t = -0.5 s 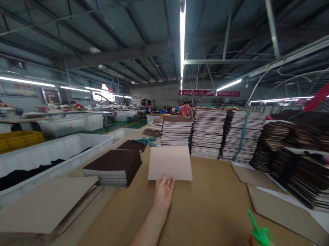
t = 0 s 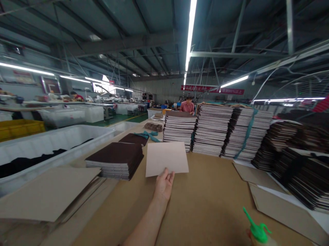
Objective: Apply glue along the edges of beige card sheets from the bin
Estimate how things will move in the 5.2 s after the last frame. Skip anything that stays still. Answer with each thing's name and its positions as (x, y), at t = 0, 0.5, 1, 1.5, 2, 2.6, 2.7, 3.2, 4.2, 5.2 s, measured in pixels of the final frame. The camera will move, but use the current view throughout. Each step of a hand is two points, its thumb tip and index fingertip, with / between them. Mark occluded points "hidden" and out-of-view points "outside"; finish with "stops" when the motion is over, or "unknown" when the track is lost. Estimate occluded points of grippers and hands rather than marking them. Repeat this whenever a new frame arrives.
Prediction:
beige card sheet: (167, 159) (170, 159) (175, 159) (180, 159) (186, 162) (187, 164) stops
glue bottle with green nozzle: hidden (233, 193) (192, 170) (187, 169) (187, 172) (185, 174) (183, 178) (187, 176) (183, 181) (186, 178)
left hand: (168, 170)/(166, 170) (169, 170)/(167, 170) (174, 169)/(174, 167) (178, 171)/(178, 168) (183, 173)/(185, 170) (185, 176)/(186, 175) (185, 176)/(185, 177) (185, 176)/(186, 176) (184, 177)/(185, 179) (187, 178)/(187, 181)

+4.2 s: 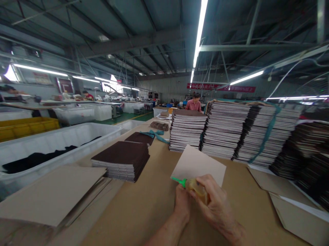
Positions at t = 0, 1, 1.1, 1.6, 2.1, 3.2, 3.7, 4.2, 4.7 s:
glue bottle with green nozzle: (196, 189) (199, 187) (203, 183) (208, 181) (205, 182) (209, 180) (210, 180) (217, 173) (217, 162)
left hand: (196, 184)/(196, 186) (198, 185)/(199, 188) (198, 183)/(199, 185) (198, 183)/(200, 183) (199, 184)/(199, 184) (200, 184)/(200, 182) (200, 183)/(200, 182) (197, 182)/(195, 179) (199, 182)/(197, 180)
right hand: (196, 190)/(196, 181) (198, 188)/(199, 180) (201, 185)/(203, 176) (205, 183)/(207, 174) (203, 185)/(205, 176) (208, 181)/(211, 173) (206, 183)/(210, 174) (216, 173)/(221, 166) (214, 162)/(219, 155)

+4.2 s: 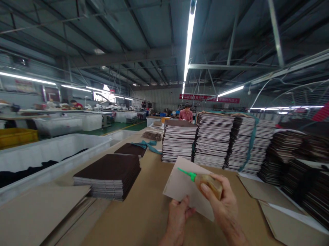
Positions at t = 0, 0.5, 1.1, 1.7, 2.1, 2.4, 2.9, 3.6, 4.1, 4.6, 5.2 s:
glue bottle with green nozzle: (208, 185) (206, 173) (209, 172) (206, 176) (209, 175) (213, 176) (220, 180) (230, 187) (240, 194) (246, 200) (252, 203)
right hand: (206, 185)/(211, 177) (204, 174)/(208, 166) (206, 173)/(209, 166) (205, 176)/(208, 169) (207, 174)/(211, 167) (212, 177)/(215, 170) (216, 180)/(220, 172) (226, 186)/(230, 180) (236, 193)/(240, 187) (242, 197)/(246, 192) (248, 201)/(253, 197)

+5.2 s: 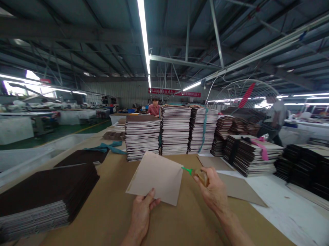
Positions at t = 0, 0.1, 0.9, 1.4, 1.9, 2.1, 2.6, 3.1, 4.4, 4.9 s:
glue bottle with green nozzle: (200, 177) (200, 179) (200, 180) (201, 189) (199, 192) (198, 199) (198, 196) (197, 205) (196, 208) (196, 201)
right hand: (197, 177)/(201, 172) (197, 177)/(201, 173) (197, 181)/(201, 176) (198, 189)/(201, 182) (196, 195)/(199, 188) (196, 198)/(197, 191) (196, 200)/(198, 192) (194, 206)/(195, 198) (194, 209)/(194, 201) (193, 200)/(195, 192)

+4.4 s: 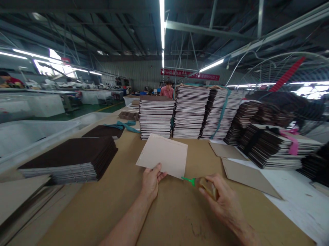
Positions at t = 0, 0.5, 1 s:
glue bottle with green nozzle: (206, 187) (206, 181) (208, 177)
right hand: (203, 188)/(204, 181) (204, 180)/(205, 174) (205, 176)/(208, 170)

